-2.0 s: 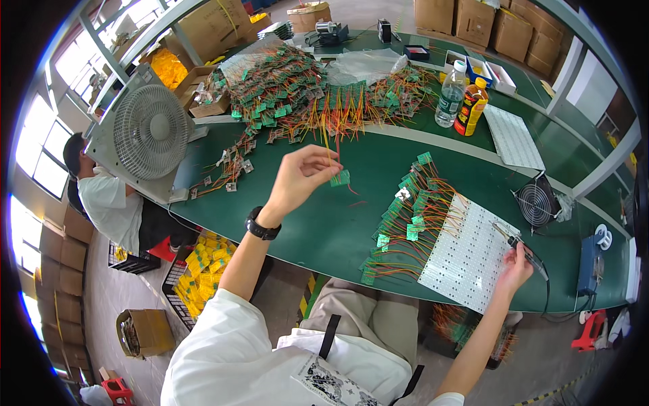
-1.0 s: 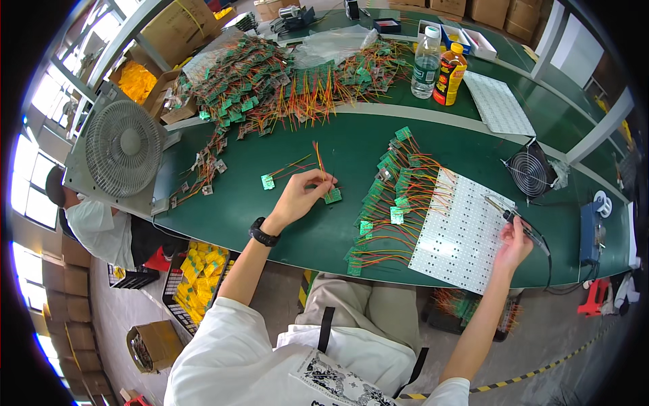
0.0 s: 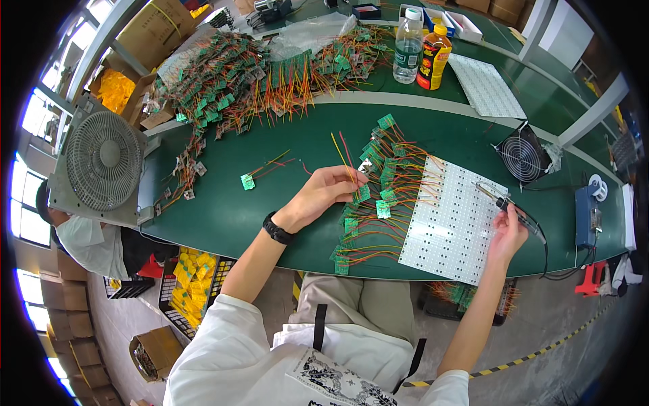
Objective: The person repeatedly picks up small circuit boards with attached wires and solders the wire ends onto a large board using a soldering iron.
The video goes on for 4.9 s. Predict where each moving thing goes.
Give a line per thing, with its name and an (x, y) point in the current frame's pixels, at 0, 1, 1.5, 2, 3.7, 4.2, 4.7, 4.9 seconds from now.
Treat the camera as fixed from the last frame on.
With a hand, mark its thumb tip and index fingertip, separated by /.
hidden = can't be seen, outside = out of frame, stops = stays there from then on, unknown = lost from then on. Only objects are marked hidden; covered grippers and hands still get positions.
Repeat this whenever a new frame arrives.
soldering iron: (505, 205) (503, 207) (500, 209) (487, 216) hidden (484, 217) stops
left hand: (355, 184)/(364, 182) (422, 196)/(434, 187) (427, 214)/(431, 208) (425, 208)/(422, 205) (423, 208)/(422, 204) (424, 207)/(425, 202) (416, 234)/(417, 226) (412, 244)/(412, 235)
right hand: (512, 205)/(512, 202) (507, 207)/(507, 204) (500, 207)/(503, 204) (489, 214)/(489, 211) unknown

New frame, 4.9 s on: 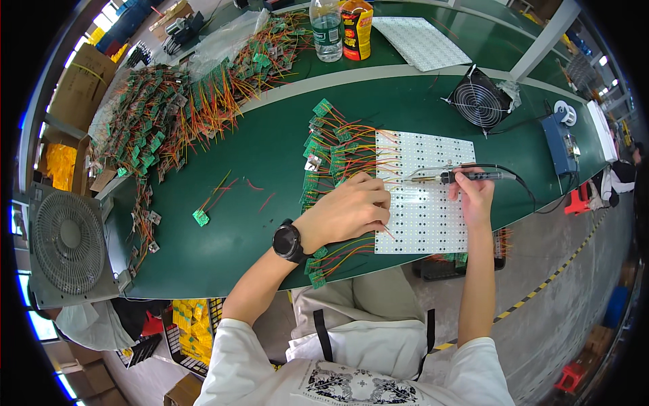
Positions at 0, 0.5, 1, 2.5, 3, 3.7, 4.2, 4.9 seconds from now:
small green circuit board with wires: (201, 217) (201, 217) (201, 217) (201, 217) (201, 217) (201, 217) (199, 213) (246, 216)
left hand: (384, 230)/(382, 221) (391, 222)/(386, 214) (385, 201)/(385, 195) (383, 199)/(383, 194) (384, 198)/(384, 194) (390, 201)/(389, 188) (203, 205)/(198, 197) (240, 196)/(243, 198)

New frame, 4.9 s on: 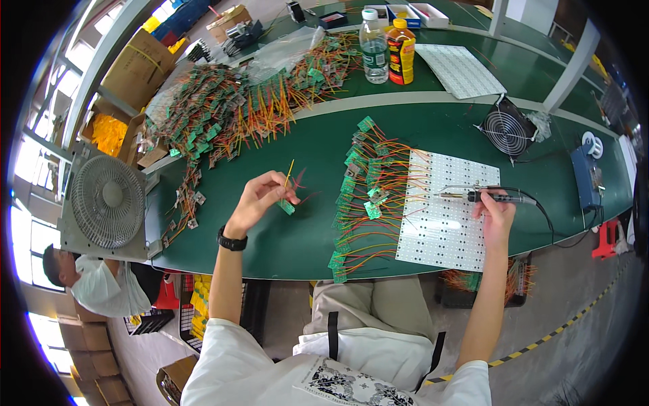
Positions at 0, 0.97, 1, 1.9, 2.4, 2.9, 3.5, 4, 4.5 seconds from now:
soldering iron: (482, 197) (493, 200) (492, 199) (482, 205) (476, 208) (482, 206) (484, 205) (482, 206) (480, 211)
left hand: (285, 188)/(287, 191) (412, 215)/(410, 210) (412, 214)/(411, 210) (408, 213)/(404, 213) (407, 213)/(404, 212) (408, 212)/(405, 211) (415, 243)/(403, 230) (413, 221)/(412, 217) unknown

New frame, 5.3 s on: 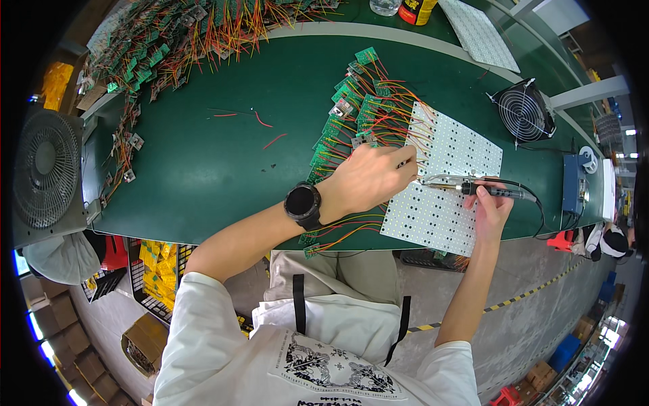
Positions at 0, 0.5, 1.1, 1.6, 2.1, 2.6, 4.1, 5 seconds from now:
soldering iron: (477, 189) (484, 187) (484, 179) (492, 160) (489, 170) stops
small bunch of wired circuit boards: hidden hidden hidden (139, 97) (142, 97) (168, 109) hidden (162, 146)
left hand: (408, 178)/(404, 173) (410, 177)/(405, 171) (365, 245)/(376, 224) (325, 226)/(346, 211) (169, 101)/(158, 83) (184, 105)/(175, 92) (185, 100)/(182, 88) (189, 92)/(189, 77)
right hand: (480, 188)/(480, 180) (491, 186)/(489, 176) (490, 179)/(486, 171) (497, 158)/(496, 155) (496, 168)/(492, 165) (493, 172)/(490, 167) stops

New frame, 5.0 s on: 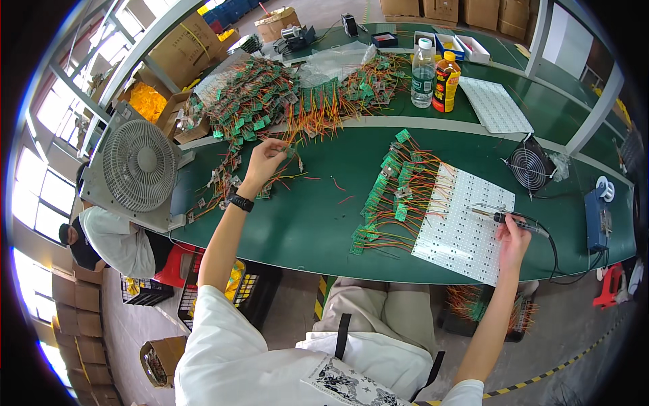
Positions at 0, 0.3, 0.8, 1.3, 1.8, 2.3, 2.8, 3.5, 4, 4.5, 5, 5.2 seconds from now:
soldering iron: (506, 219) (505, 218) (506, 219) (507, 219) (506, 220) (508, 221) (519, 222) (515, 222) (506, 230) (494, 234) stops
small green circuit board with wires: (290, 152) (306, 164) (317, 190) (338, 215) (377, 210) hidden hidden hidden hidden hidden hidden hidden
left hand: (285, 155)/(285, 144) (292, 166)/(296, 158) (313, 183)/(316, 181) (333, 208)/(334, 207) (383, 198)/(383, 192) (440, 184)/(445, 178) (446, 194)/(445, 196) (439, 223)/(436, 220) (437, 224)/(434, 220) stops
right hand: (510, 216)/(508, 213) (509, 217)/(508, 213) (511, 216)/(509, 213) (512, 216)/(510, 213) (511, 216)/(509, 213) (514, 218)/(513, 214) (523, 220)/(525, 217) (520, 220)/(521, 216) (511, 228)/(513, 223) (496, 233)/(496, 228) stops

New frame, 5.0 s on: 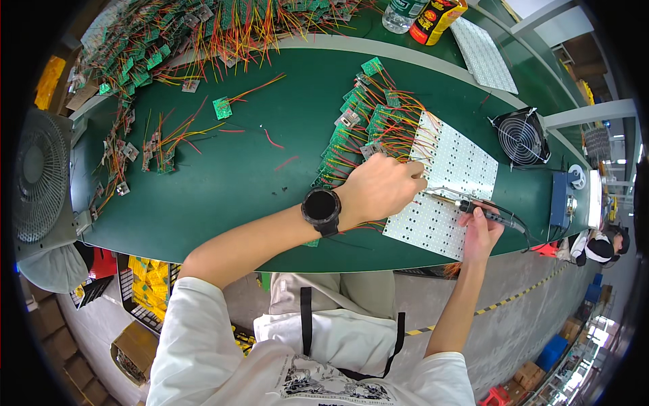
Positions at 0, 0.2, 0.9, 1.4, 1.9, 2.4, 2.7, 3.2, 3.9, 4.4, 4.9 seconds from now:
left hand: (409, 193)/(405, 188) (409, 193)/(405, 188) (408, 195)/(405, 188) (410, 194)/(407, 188) (416, 204)/(411, 194) (406, 195)/(408, 191) (405, 195)/(406, 190) (405, 197)/(407, 191) (404, 194)/(407, 189) (415, 200)/(415, 188) (224, 98)/(226, 78)

